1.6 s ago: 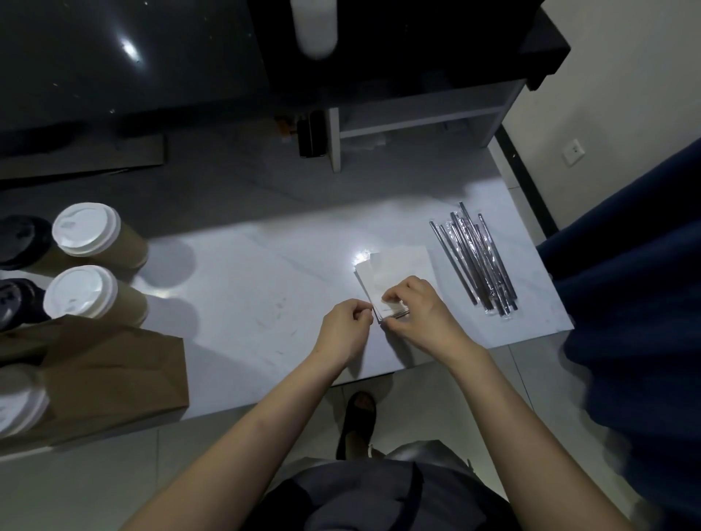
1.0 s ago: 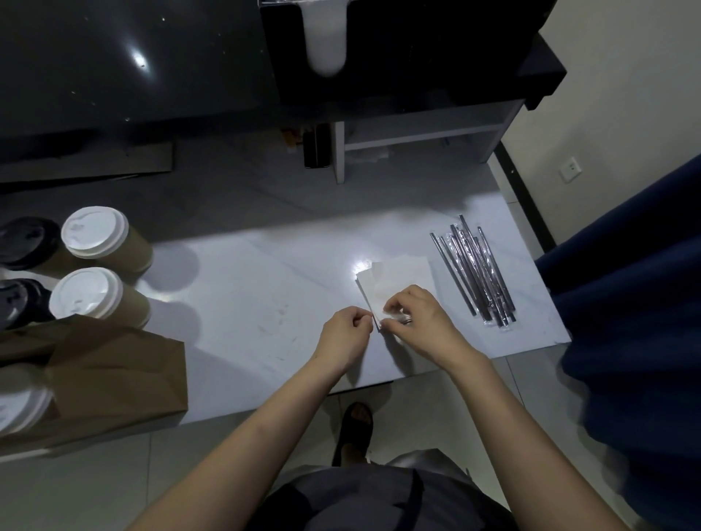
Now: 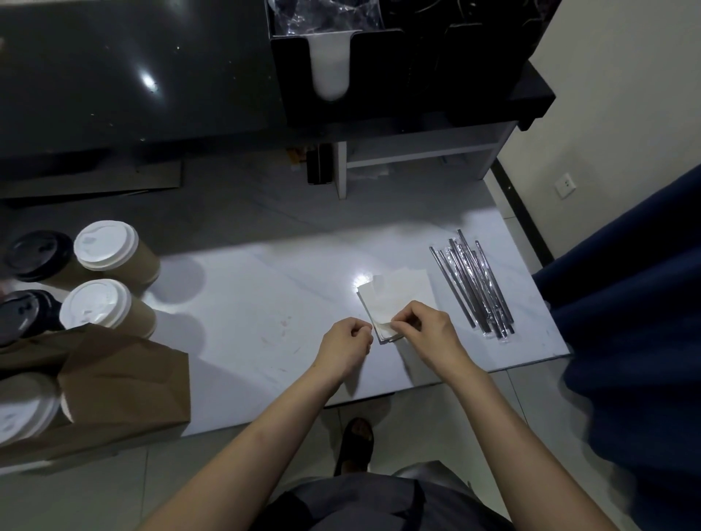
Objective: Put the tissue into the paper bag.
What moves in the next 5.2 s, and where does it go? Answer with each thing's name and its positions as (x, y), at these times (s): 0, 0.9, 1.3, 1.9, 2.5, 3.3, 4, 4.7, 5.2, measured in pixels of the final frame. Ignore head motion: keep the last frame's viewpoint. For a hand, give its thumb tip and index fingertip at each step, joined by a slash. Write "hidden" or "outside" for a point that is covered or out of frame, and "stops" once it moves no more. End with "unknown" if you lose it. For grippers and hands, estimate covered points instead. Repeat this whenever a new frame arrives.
white paper tissues: (394, 293) (396, 292) (395, 292) (396, 292) (396, 290) (373, 269) (214, 244) outside outside
left hand: (364, 334)/(374, 338) (359, 330)/(373, 332) (358, 332)/(372, 332) (361, 331)/(373, 331) (383, 309)/(377, 318) (346, 289)/(355, 290) (154, 238)/(146, 248) outside outside
right hand: (394, 326)/(398, 326) (383, 336)/(392, 327) (384, 337)/(389, 332) (395, 329)/(396, 331) (397, 322)/(401, 322) (386, 280)/(391, 264) (244, 240)/(249, 217) outside outside

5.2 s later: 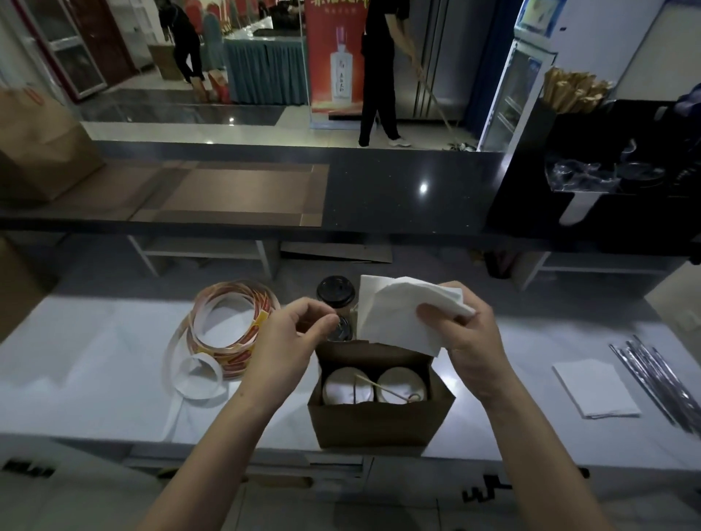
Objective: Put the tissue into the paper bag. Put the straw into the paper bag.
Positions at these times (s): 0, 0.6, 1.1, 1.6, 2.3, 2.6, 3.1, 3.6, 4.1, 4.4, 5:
white paper tissues: (403, 313) (388, 337) (366, 371) (369, 382) stops
brown paper bag with handles: (378, 403) (378, 403) (377, 412) (383, 404) (294, 403) stops
left hand: (333, 318)/(338, 316) (353, 398)/(344, 337) (364, 410)/(330, 325) (365, 407)/(332, 324) (365, 319)/(360, 293) (450, 267)/(452, 245) (579, 296)/(582, 284) (609, 360)/(611, 353) (596, 388)/(590, 384) stops
right hand: (421, 310)/(422, 300) (402, 332)/(399, 308) (373, 363)/(380, 341) (393, 376)/(409, 348) (452, 306)/(451, 298) (524, 293)/(523, 286) (639, 317)/(636, 311) (674, 369)/(663, 363) (660, 389)/(653, 395) (650, 392)/(650, 397) (656, 390)/(657, 391)

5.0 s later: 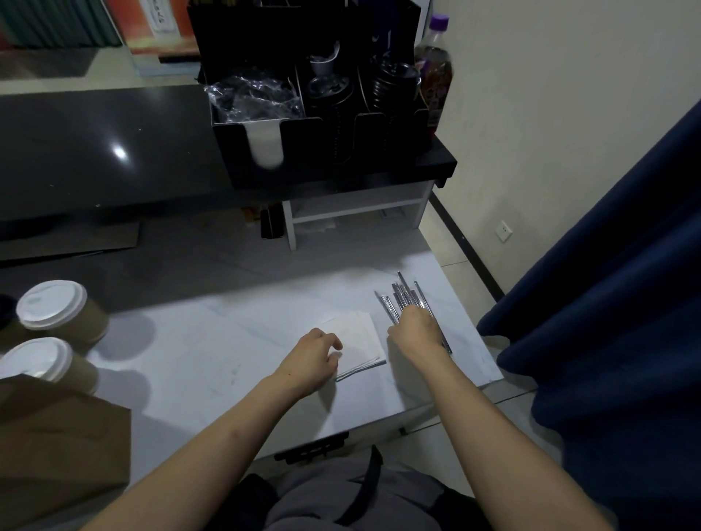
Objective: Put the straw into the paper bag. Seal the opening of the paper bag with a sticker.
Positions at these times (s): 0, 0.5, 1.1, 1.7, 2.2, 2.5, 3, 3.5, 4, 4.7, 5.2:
wrapped black straws: (388, 309) (406, 330) (307, 267) outside outside outside outside outside stops
brown paper bag with handles: (61, 447) (61, 447) (61, 447) (61, 447) (61, 447) (171, 417) (149, 430) (115, 436) (65, 458) outside outside
left hand: (337, 351)/(338, 346) (332, 344)/(338, 335) (228, 296)/(238, 287) outside outside outside outside outside outside outside outside
right hand: (401, 330)/(403, 330) (407, 309)/(405, 312) (306, 274)/(304, 266) outside outside outside outside outside outside outside outside

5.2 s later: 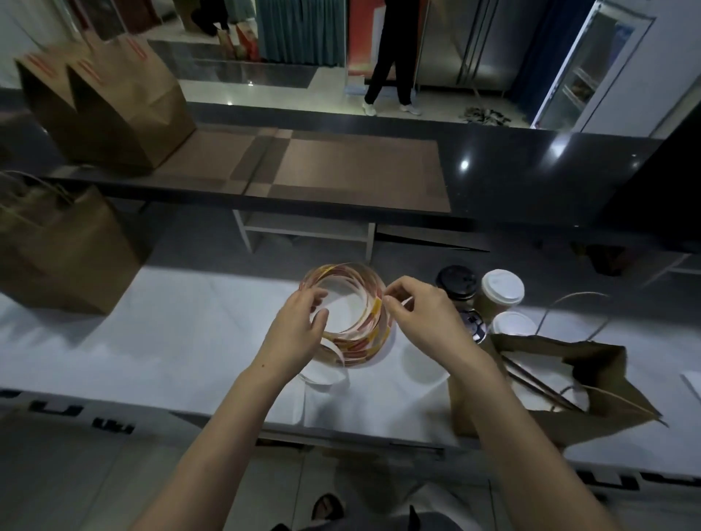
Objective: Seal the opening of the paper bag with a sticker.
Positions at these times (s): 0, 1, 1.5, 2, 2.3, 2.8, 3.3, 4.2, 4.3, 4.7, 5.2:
red and yellow sticker: hidden hidden (299, 341) (313, 308) (308, 297) (307, 289) (317, 288) (348, 270) (348, 269) (349, 265) (359, 249)
left hand: (323, 307)/(326, 291) (273, 373)/(275, 366) (281, 354)/(290, 354) (310, 322)/(321, 329) (322, 324)/(323, 318) (319, 313)/(325, 309) (326, 314)/(332, 309) (328, 327)/(335, 324) (327, 326)/(333, 323) stops
right hand: (386, 297)/(386, 300) (316, 380)/(316, 378) (316, 360)/(318, 363) (336, 328)/(333, 334) (329, 314)/(326, 318) (321, 307)/(319, 302) (334, 298)/(335, 300) (361, 254)/(361, 253) (363, 253)/(363, 252) (366, 245)/(363, 245) (379, 238)/(376, 235)

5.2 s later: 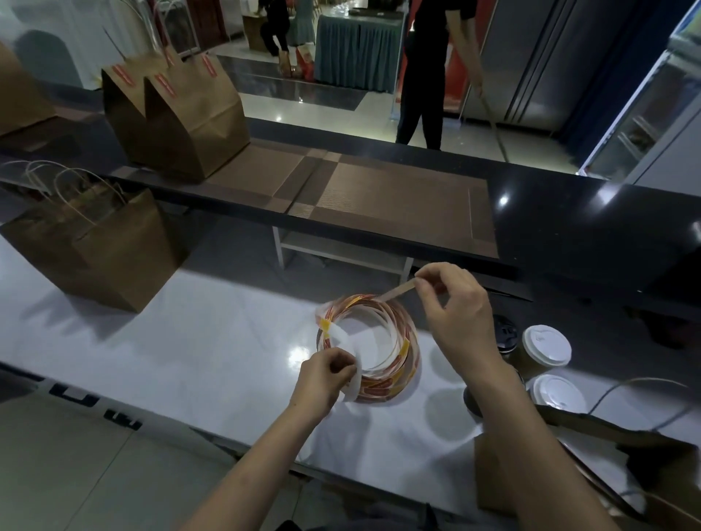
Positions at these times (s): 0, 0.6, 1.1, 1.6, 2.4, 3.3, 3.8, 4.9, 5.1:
brown paper bag with handles: (592, 469) (592, 469) (592, 469) (629, 524) (634, 522) (627, 517) (625, 518) outside outside
red and yellow sticker: (399, 290) (444, 324) (560, 362) (598, 358) (584, 366) (566, 370) (560, 381) (600, 387) (600, 385)
left hand: (351, 368)/(354, 365) (370, 371)/(375, 371) (473, 409)/(472, 397) (566, 516)/(539, 389) (548, 468)/(542, 415) (547, 464)/(547, 427) (539, 453)/(544, 437) (577, 486)/(563, 435) (575, 469)/(566, 439)
right hand: (421, 281)/(419, 279) (484, 329)/(474, 320) (603, 369)/(617, 363) (616, 406)/(636, 376) (576, 482)/(585, 394) (564, 468)/(572, 395) (565, 462)/(572, 394) (567, 497)/(598, 414) (571, 502)/(597, 411)

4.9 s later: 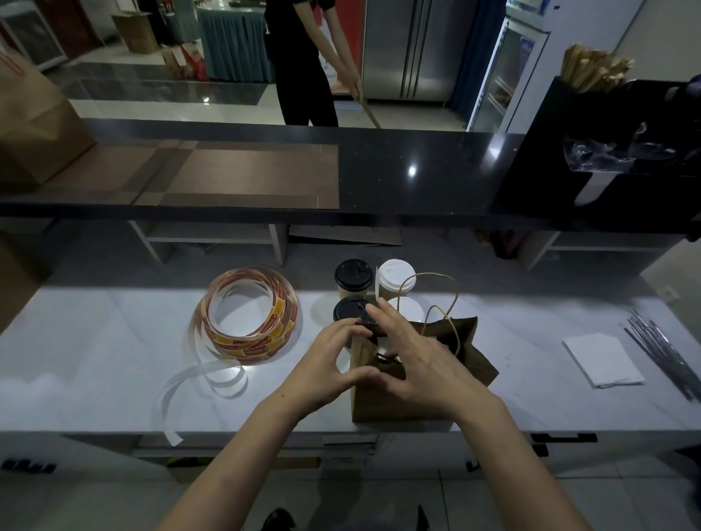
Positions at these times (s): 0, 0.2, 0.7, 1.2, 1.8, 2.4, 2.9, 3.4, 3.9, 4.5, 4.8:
red and yellow sticker: (378, 284) (379, 282) (371, 290) (376, 272) (370, 287) (368, 286) (366, 291) (376, 308) (378, 348) (374, 345) (373, 343)
left hand: (381, 367)/(374, 332) (377, 354)/(374, 334) (373, 353)/(371, 331) (371, 373)/(362, 318) (365, 354)/(368, 342) (367, 362)/(368, 344) (366, 358)/(367, 354) (362, 355)/(367, 350) stops
right hand: (370, 375)/(373, 303) (375, 379)/(373, 301) (375, 379)/(373, 304) (379, 368)/(378, 295) (381, 354)/(369, 291) (382, 354)/(375, 291) (381, 354)/(375, 292) (390, 313)/(419, 268) (380, 341)/(367, 285) (376, 347)/(362, 295) (374, 350)/(366, 304)

